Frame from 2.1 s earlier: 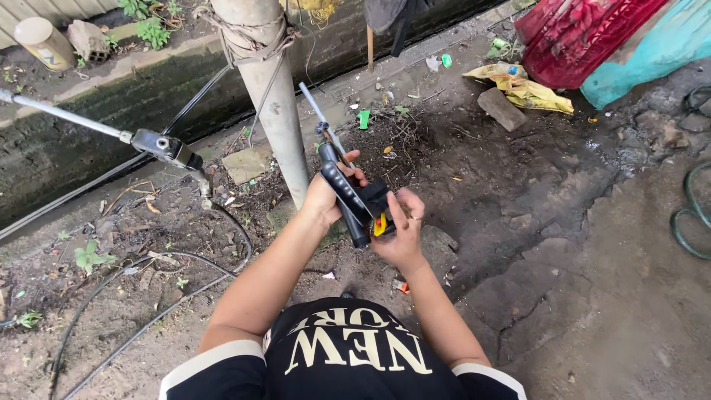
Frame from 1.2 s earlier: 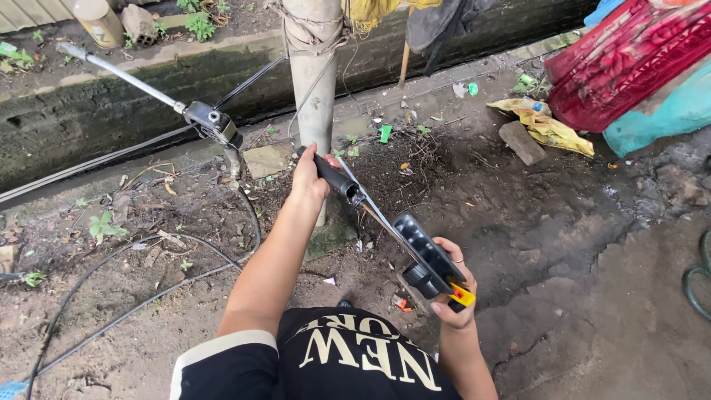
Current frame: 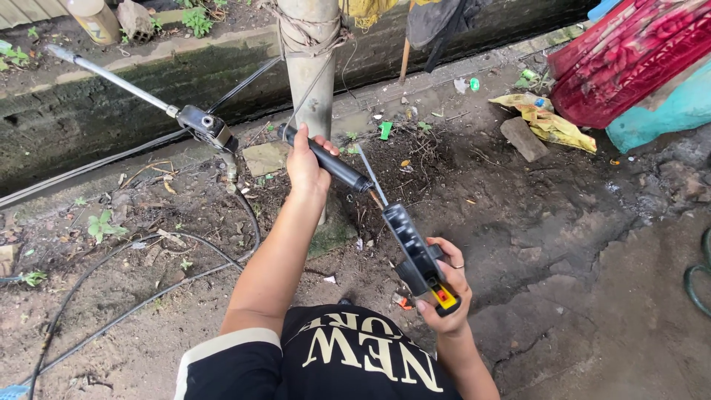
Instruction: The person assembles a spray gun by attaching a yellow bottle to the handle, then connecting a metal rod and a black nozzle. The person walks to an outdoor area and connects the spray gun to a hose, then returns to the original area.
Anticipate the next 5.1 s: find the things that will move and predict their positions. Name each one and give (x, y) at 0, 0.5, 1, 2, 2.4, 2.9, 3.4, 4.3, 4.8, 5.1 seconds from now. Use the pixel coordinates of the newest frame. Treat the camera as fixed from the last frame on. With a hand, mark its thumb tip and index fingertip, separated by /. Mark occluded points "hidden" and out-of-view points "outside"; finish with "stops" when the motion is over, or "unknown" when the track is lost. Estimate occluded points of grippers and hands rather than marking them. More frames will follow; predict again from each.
black sprayer pump head with yellow trigger: (409, 247) (410, 249) (412, 251) (422, 256) (408, 251) (406, 250) (398, 256) (419, 254) (418, 244) (392, 248)
left hand: (302, 125)/(307, 135) (313, 119)/(313, 129) (309, 126)/(310, 136) (324, 140)/(325, 149) (314, 132)/(308, 137) (308, 130)/(303, 132) (311, 134)/(305, 139) (314, 135)/(319, 140) (318, 135)/(321, 142) (310, 130)/(310, 139)
right hand: (419, 304)/(433, 264) (431, 302)/(435, 252) (431, 299)/(438, 243) (444, 293)/(442, 240) (423, 297)/(432, 266) (420, 297)/(423, 260) (411, 301)/(424, 270) (442, 290)/(437, 234) (434, 282)/(431, 233) (406, 294)/(422, 267)

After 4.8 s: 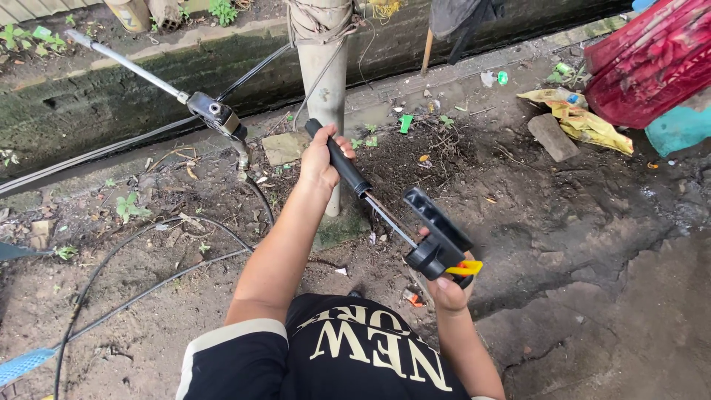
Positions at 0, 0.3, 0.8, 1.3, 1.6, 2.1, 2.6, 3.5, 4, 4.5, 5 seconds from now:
black sprayer pump head with yellow trigger: (428, 240) (401, 242) (384, 217) (391, 214) (415, 228) (472, 264) (509, 278) (560, 241) (633, 280) outside outside
left hand: (332, 124)/(335, 132) (323, 118)/(324, 128) (347, 142)/(347, 143) (364, 131)/(358, 129) (414, 152)/(402, 131) (506, 210)/(500, 177) (563, 222)/(565, 190) (634, 167)/(646, 146) outside outside outside
right hand: (442, 280)/(442, 230) (411, 290)/(429, 263) (393, 265)/(405, 232) (386, 245)/(408, 224) (428, 269)/(442, 229) (469, 310)/(481, 261) (491, 323)/(519, 286) (525, 287)/(558, 278) (583, 321)/(594, 321) outside outside

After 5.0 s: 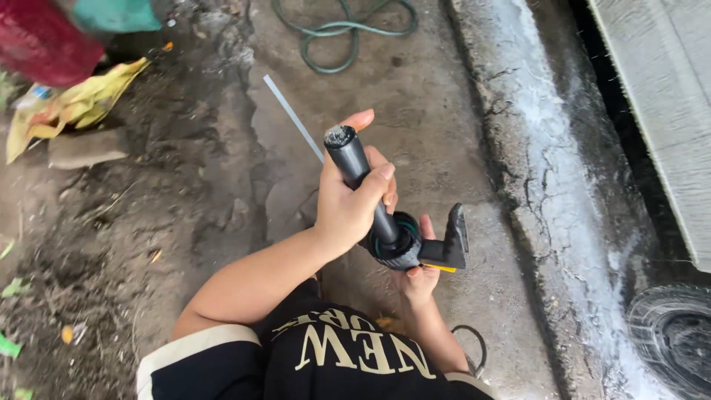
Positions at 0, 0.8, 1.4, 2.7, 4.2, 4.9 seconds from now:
black sprayer pump head with yellow trigger: (389, 231) outside outside outside outside outside
left hand: (385, 168)/(365, 114) outside outside outside outside outside
right hand: (415, 275)/(422, 218) (456, 5)/outside outside outside outside outside

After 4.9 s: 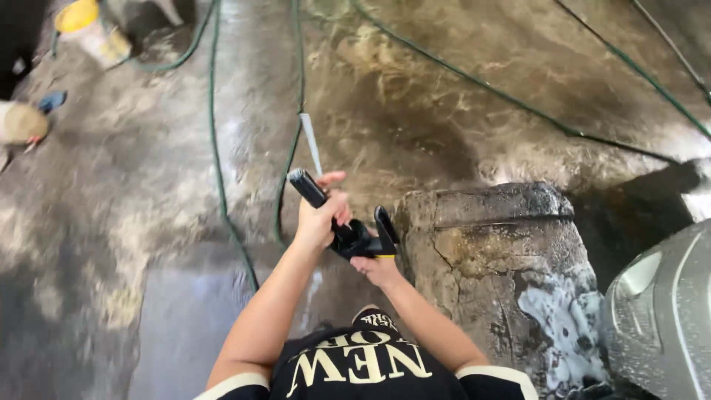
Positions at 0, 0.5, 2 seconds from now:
black sprayer pump head with yellow trigger: (349, 236) (341, 108) outside
left hand: (343, 195)/(338, 176) (329, 65)/(324, 61) outside
right hand: (354, 263)/(355, 231) (344, 134)/(347, 117) outside

